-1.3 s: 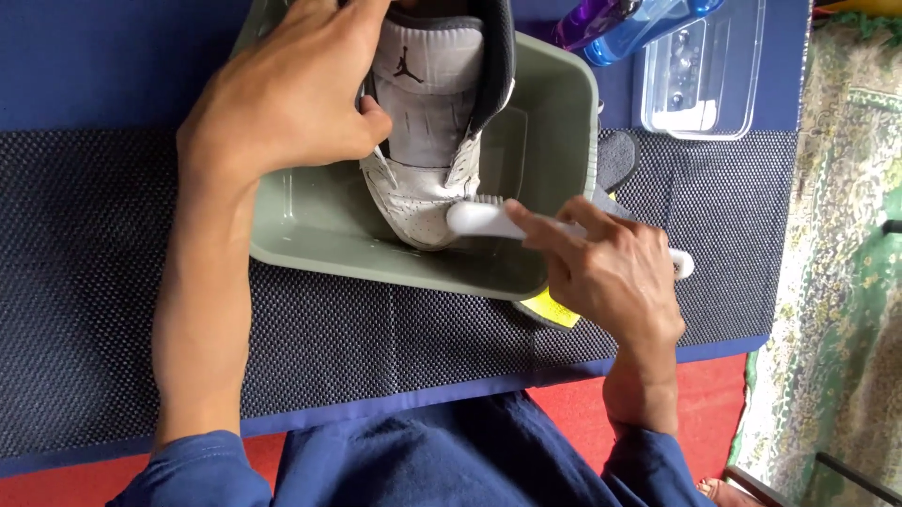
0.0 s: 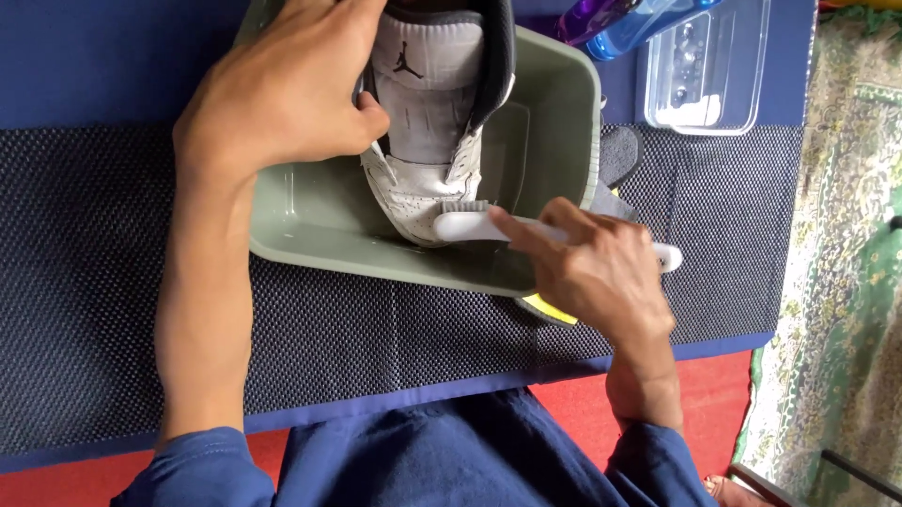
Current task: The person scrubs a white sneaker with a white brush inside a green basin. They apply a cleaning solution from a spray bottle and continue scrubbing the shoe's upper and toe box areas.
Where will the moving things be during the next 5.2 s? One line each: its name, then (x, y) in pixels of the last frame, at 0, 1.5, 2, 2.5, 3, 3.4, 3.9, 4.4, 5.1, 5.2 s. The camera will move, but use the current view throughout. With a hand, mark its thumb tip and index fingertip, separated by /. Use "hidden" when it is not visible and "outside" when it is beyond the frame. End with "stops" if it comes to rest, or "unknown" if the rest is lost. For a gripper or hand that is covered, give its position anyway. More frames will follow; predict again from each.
white scrub brush: (547, 235) (541, 246) (538, 255) (548, 246) (562, 233) (549, 248) (562, 235) (566, 232) (565, 232) (549, 246)
left hand: (359, 104)/(389, 16) (358, 107)/(387, 20) (361, 112)/outside (358, 110)/outside (359, 108)/outside (361, 114)/outside (357, 110)/outside (359, 112)/outside (357, 111)/outside (356, 113)/outside
right hand: (542, 239)/(494, 212) (530, 260)/(485, 221) (534, 279)/(485, 230) (550, 257)/(497, 221) (545, 240)/(516, 205) (543, 257)/(498, 218) (545, 235)/(513, 206) (539, 232)/(519, 205) (542, 229)/(517, 204) (547, 254)/(498, 220)

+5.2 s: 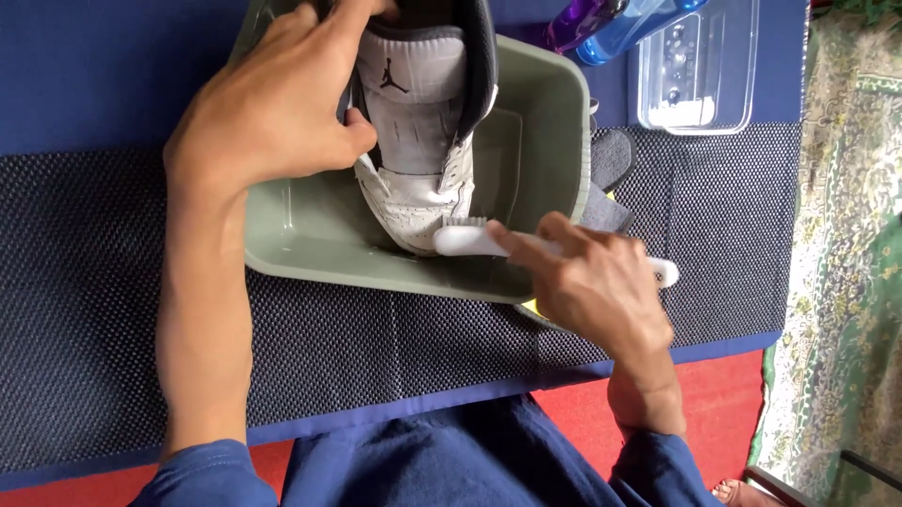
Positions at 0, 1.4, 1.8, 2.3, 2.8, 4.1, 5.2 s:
white scrub brush: (545, 251) (536, 244) (567, 223) (553, 236) (553, 237) (553, 240) (559, 234)
left hand: (348, 127)/(389, 14) (353, 115)/(371, 33) (353, 113)/(356, 60) (350, 116)/(371, 35) (353, 124)/(387, 8) stops
right hand: (544, 259)/(494, 226) (493, 266)/(473, 229) (530, 221)/(511, 199) (543, 239)/(496, 216) stops

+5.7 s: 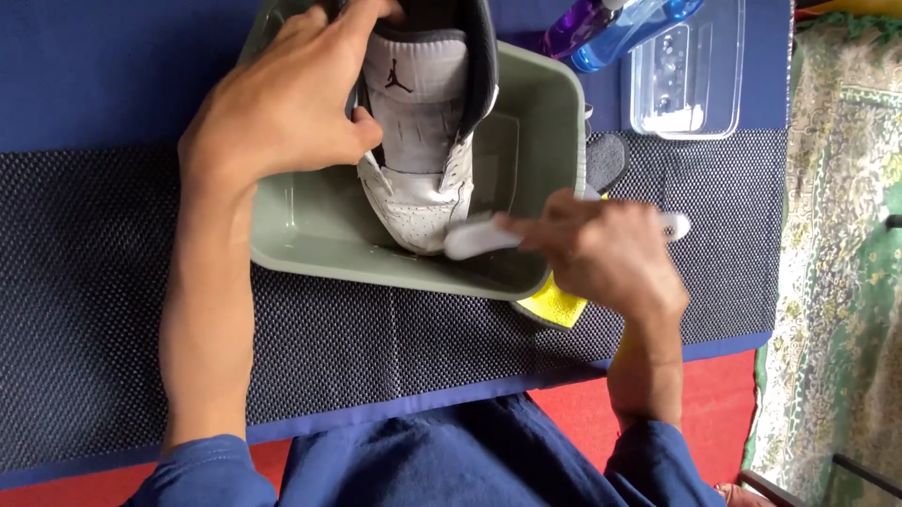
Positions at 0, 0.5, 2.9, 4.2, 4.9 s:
white and black sneaker: (417, 120) (419, 120) hidden (427, 121) (367, 133)
white scrub brush: (558, 231) (563, 226) (442, 242) (550, 254) (551, 216)
right hand: (536, 230)/(500, 220) (537, 225)/(507, 215) (452, 256)/(402, 203) (534, 261)/(511, 222) (548, 230)/(533, 188)

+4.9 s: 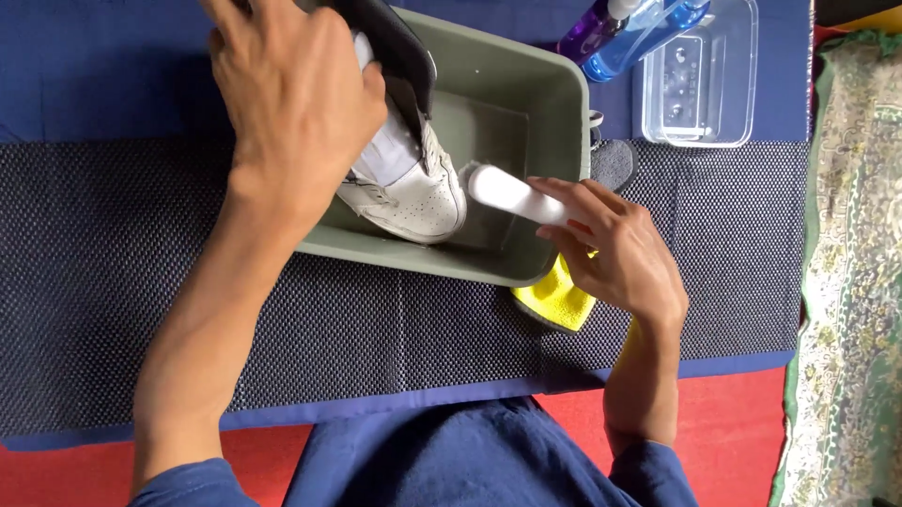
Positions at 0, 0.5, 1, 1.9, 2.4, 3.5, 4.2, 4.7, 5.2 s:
white and black sneaker: (378, 130) (368, 132) (363, 121) (357, 118) (361, 120) (355, 107) (352, 107) stops
white scrub brush: (550, 211) (513, 248) (511, 231) (471, 207) (468, 193) (477, 203) (463, 178) (480, 203) (474, 192)
left hand: (377, 67)/(321, 65) (422, 80)/(428, 105) (447, 99)/(417, 76) (420, 81)/(409, 76) (421, 87)/(411, 75) (425, 88)/(411, 77) (415, 84)/(411, 74) (423, 85)/(413, 76) (425, 88)/(410, 77)
right hand: (547, 226)/(532, 184) (517, 273)/(498, 222) (509, 260)/(510, 203) (480, 257)/(464, 189) (483, 239)/(460, 165) (503, 258)/(470, 186) (462, 218)/(458, 161) (507, 258)/(476, 192) (500, 249)/(469, 183)

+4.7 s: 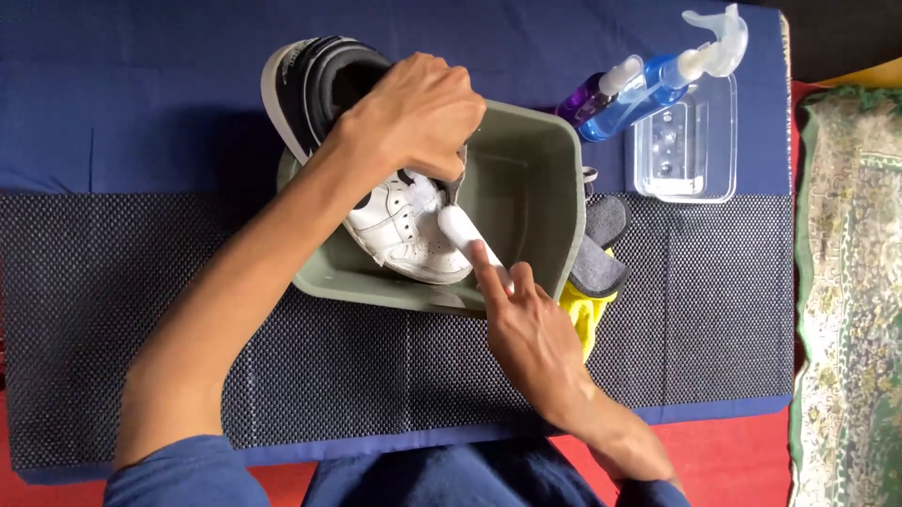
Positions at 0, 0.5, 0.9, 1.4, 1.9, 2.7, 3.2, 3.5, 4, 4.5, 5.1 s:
white scrub brush: (483, 253) (478, 243) (481, 248) (482, 249) (479, 231) (483, 230) (500, 234) (481, 246) (483, 249) (481, 255) (477, 255)
right hand: (508, 305)/(480, 243) (501, 296)/(474, 235) (504, 293)/(478, 235) (503, 294)/(479, 239) (490, 271)/(480, 215) (495, 270)/(479, 218) (502, 274)/(494, 219) (506, 286)/(475, 233) (493, 288)/(479, 237) (511, 304)/(478, 244) (506, 306)/(476, 246)

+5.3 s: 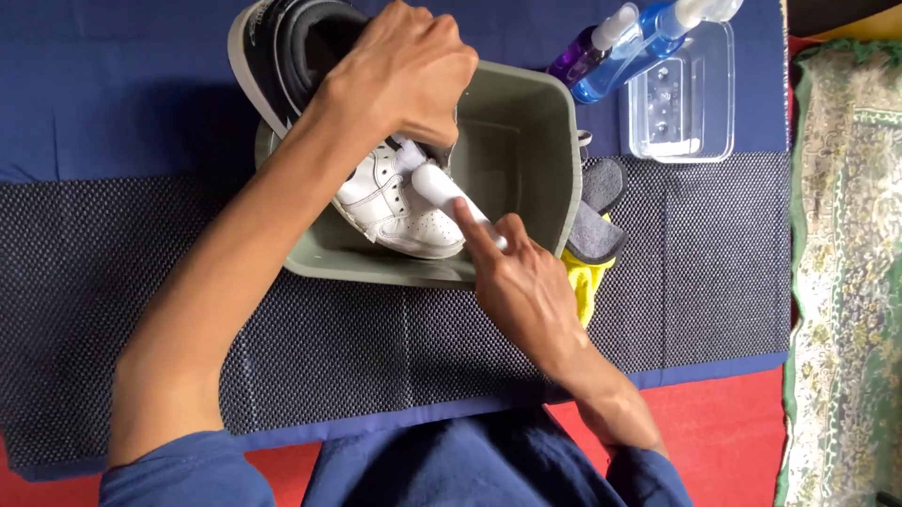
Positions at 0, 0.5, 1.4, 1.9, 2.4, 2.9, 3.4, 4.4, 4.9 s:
white scrub brush: (464, 210) (480, 206) (473, 208) (476, 225) (463, 218) (486, 217) (461, 224) (470, 203) (475, 219)
right hand: (490, 257)/(461, 201) (501, 255)/(477, 195) (501, 260)/(472, 198) (508, 275)/(476, 213) (493, 269)/(460, 209) (512, 281)/(488, 208) (491, 278)/(460, 210) (502, 261)/(470, 193) (506, 269)/(476, 209)

